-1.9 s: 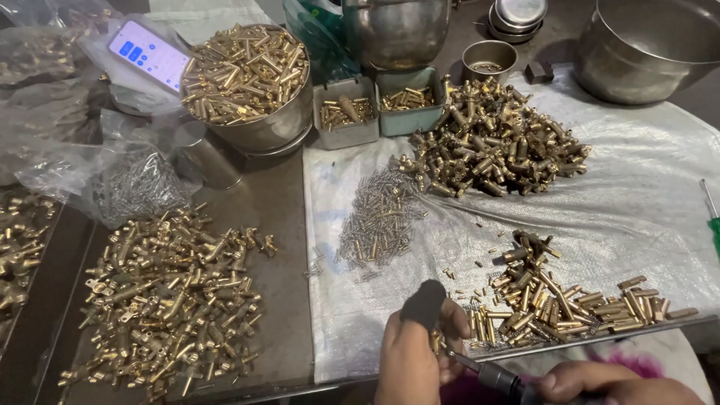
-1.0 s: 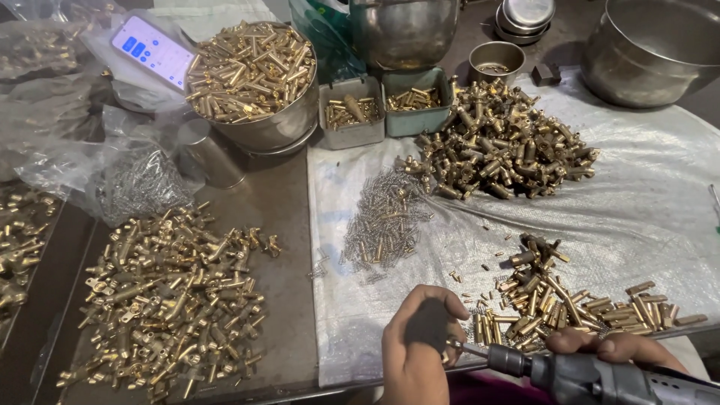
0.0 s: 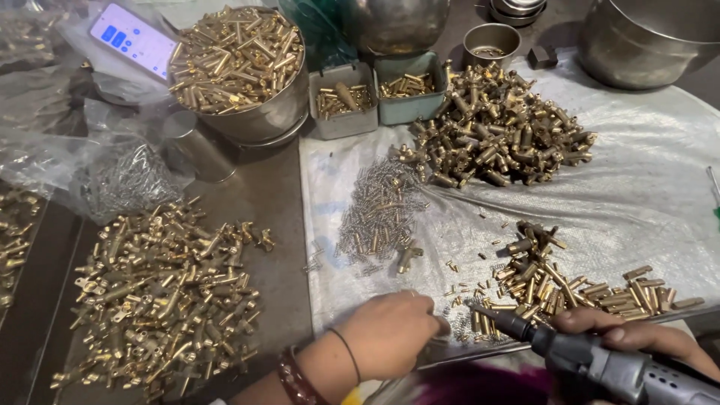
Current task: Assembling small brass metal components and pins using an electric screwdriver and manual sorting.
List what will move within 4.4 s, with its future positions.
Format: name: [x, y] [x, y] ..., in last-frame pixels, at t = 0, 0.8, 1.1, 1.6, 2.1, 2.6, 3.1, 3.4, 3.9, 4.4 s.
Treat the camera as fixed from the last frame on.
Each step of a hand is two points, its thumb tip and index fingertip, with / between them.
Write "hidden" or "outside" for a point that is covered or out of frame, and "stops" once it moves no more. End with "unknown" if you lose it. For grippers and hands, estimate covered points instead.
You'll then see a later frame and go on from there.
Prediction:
grey electric screwdriver: [596, 362] [563, 367] [585, 354] [567, 363] [500, 381] [606, 356] [619, 307] [584, 319] [561, 339] [559, 339]
brass fitting: hidden [429, 314] [435, 320] [442, 326] hidden hidden hidden hidden hidden hidden
brass fitting: hidden hidden hidden hidden hidden [448, 234] [442, 250] [431, 289] [438, 291] [439, 289]
left hand: [413, 341]/[436, 336] [430, 277]/[451, 307] [422, 279]/[448, 295] [432, 291]/[454, 298] [480, 270]/[500, 242] [445, 250]/[448, 226] [452, 257]/[448, 244] [438, 263]/[446, 270] [445, 263]/[454, 280] [447, 249]/[468, 272]
right hand: [644, 374]/[612, 335] [617, 363]/[575, 344] [570, 370]/[572, 319] [609, 347]/[574, 333] outside [692, 369]/[613, 341] [569, 316]/[585, 269] [547, 333]/[563, 287] [615, 332]/[554, 315] [630, 332]/[574, 322]

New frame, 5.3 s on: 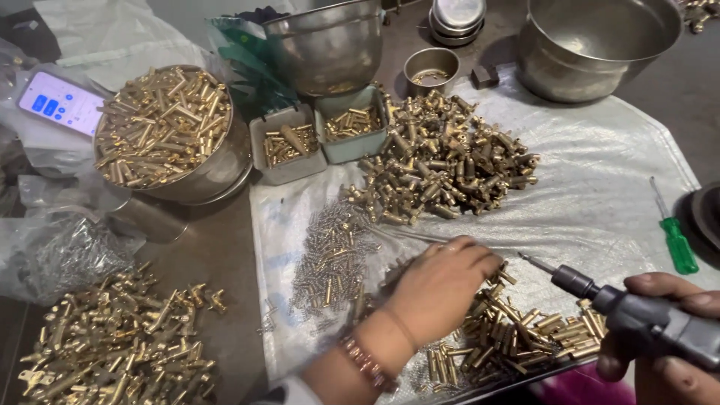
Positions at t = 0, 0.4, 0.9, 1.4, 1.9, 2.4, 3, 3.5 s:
grey electric screwdriver: [652, 323] [640, 367] [555, 380] [538, 381] [531, 380] [577, 376] [602, 384] [539, 386]
brass fitting: [498, 271] [450, 258] [428, 326] [418, 327] [419, 336] hidden hidden hidden
brass fitting: hidden hidden hidden hidden hidden hidden [423, 276] [423, 333]
left hand: [463, 283]/[500, 258] [439, 277]/[454, 243] [428, 294]/[450, 321] [416, 282]/[449, 312] [417, 295]/[438, 300] [433, 300]/[431, 288] [433, 290]/[438, 288] [422, 305]/[441, 327]
right hand: [657, 359]/[693, 308] [621, 382]/[651, 328] [625, 369]/[569, 355] [601, 378]/[554, 360] [590, 384]/[554, 364] [641, 388]/[600, 358] [664, 393]/[604, 359] [605, 379]/[549, 366]

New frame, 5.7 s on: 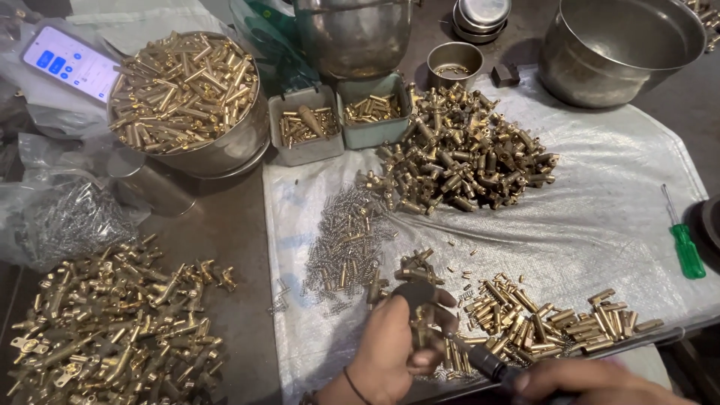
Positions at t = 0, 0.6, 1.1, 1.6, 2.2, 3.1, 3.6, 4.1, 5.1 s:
grey electric screwdriver: hidden [578, 349] [45, 249] hidden hidden hidden hidden hidden hidden
handful of brass fittings: [416, 270] [416, 270] [416, 270] [416, 270] [400, 286] [405, 279] [424, 307] [481, 298] [658, 167]
left hand: [424, 290]/[447, 305] [464, 344]/[474, 314] [97, 358]/[103, 352] outside [373, 316]/[371, 287] [360, 300]/[366, 284] [385, 303]/[398, 293] [472, 323]/[484, 288] [364, 312]/[375, 301]

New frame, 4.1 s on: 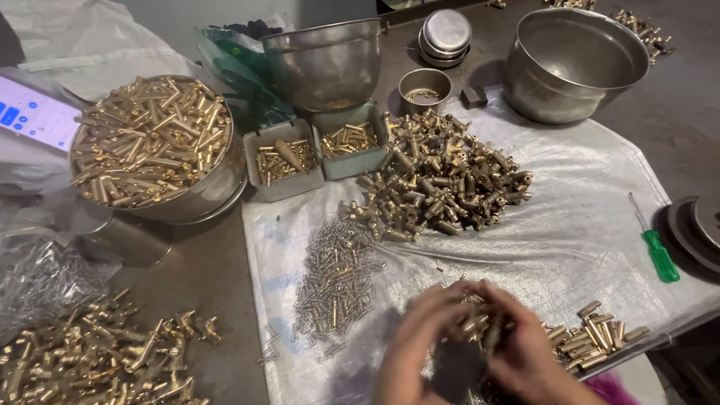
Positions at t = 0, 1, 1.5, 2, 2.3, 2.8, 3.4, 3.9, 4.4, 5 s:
handful of brass fittings: [472, 321] [623, 177] hidden hidden hidden hidden hidden hidden hidden hidden
pile of small springs and pins: [335, 281] [335, 281] [335, 281] [338, 292] [345, 278] [341, 253] [351, 261] stops
left hand: [466, 349]/[474, 312] [355, 345]/[366, 332] [357, 347]/[367, 323] [325, 321]/[303, 292] [352, 324]/[314, 295] [402, 301]/[386, 272] [210, 211]/[96, 152] [201, 182]/[117, 122] [188, 155]/[148, 104] [160, 114]/[142, 94]
right hand: [490, 285]/[464, 290] [526, 234]/[532, 204] [458, 266]/[458, 250] [345, 239]/[336, 221] [360, 232]/[357, 215] [403, 276]/[385, 243] [229, 219]/[213, 106] [211, 205]/[172, 99] [195, 184]/[163, 95] [177, 163]/[147, 89]

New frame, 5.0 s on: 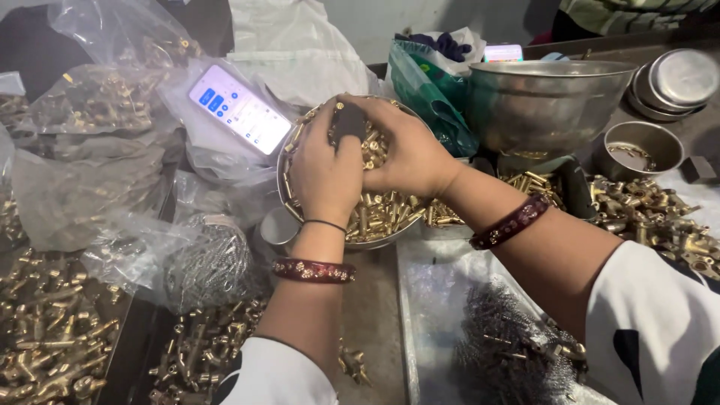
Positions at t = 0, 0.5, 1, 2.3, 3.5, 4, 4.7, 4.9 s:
handful of brass pins: [362, 144] [365, 117] [545, 200] hidden hidden outside stops
left hand: [350, 122]/[334, 96] [341, 103]/[336, 96] [502, 172]/[488, 157] [313, 169]/[285, 93] [353, 217]/[344, 123] [368, 211]/[344, 125] [362, 192]/[339, 108] [364, 184]/[332, 101]
right hand: [351, 177]/[345, 94] [345, 150]/[346, 97] [501, 222]/[503, 163] [411, 138]/[426, 92] [393, 226]/[366, 109] [395, 209]/[368, 115] [386, 192]/[366, 110] [380, 183]/[358, 102]

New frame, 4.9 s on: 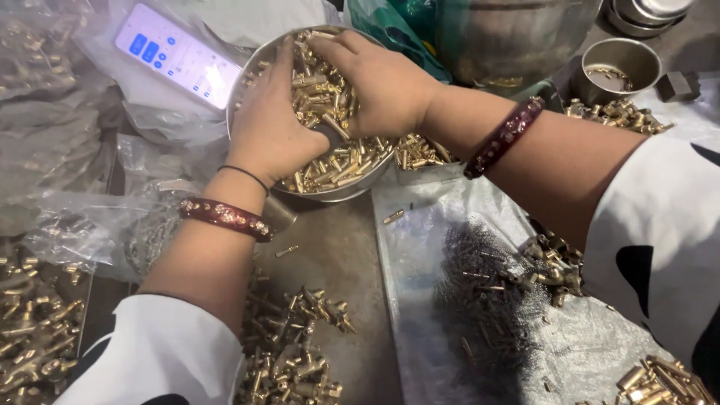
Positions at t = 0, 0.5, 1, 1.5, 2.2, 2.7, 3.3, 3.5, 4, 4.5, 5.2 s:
handful of brass pins: [317, 92] [307, 77] [310, 29] [646, 87] outside hidden hidden hidden hidden hidden hidden
handful of brass pins: hidden hidden hidden hidden hidden hidden hidden hidden [320, 123] [325, 122] [317, 98]
left hand: [331, 131]/[282, 34] [306, 110]/[286, 24] [300, 57]/[303, 9] [584, 110]/[602, 50] outside [288, 131]/[245, 57] [296, 106]/[287, 51] [301, 109]/[295, 68] [302, 171]/[301, 85] [320, 173]/[300, 74] [326, 145]/[275, 65]
right hand: [349, 128]/[312, 34] [319, 127]/[294, 30] [313, 76]/[300, 34] [616, 131]/[602, 80] outside [341, 105]/[342, 43] [297, 73]/[292, 37] [313, 96]/[316, 53] [348, 169]/[314, 72] [353, 170]/[311, 69] [333, 136]/[314, 49]

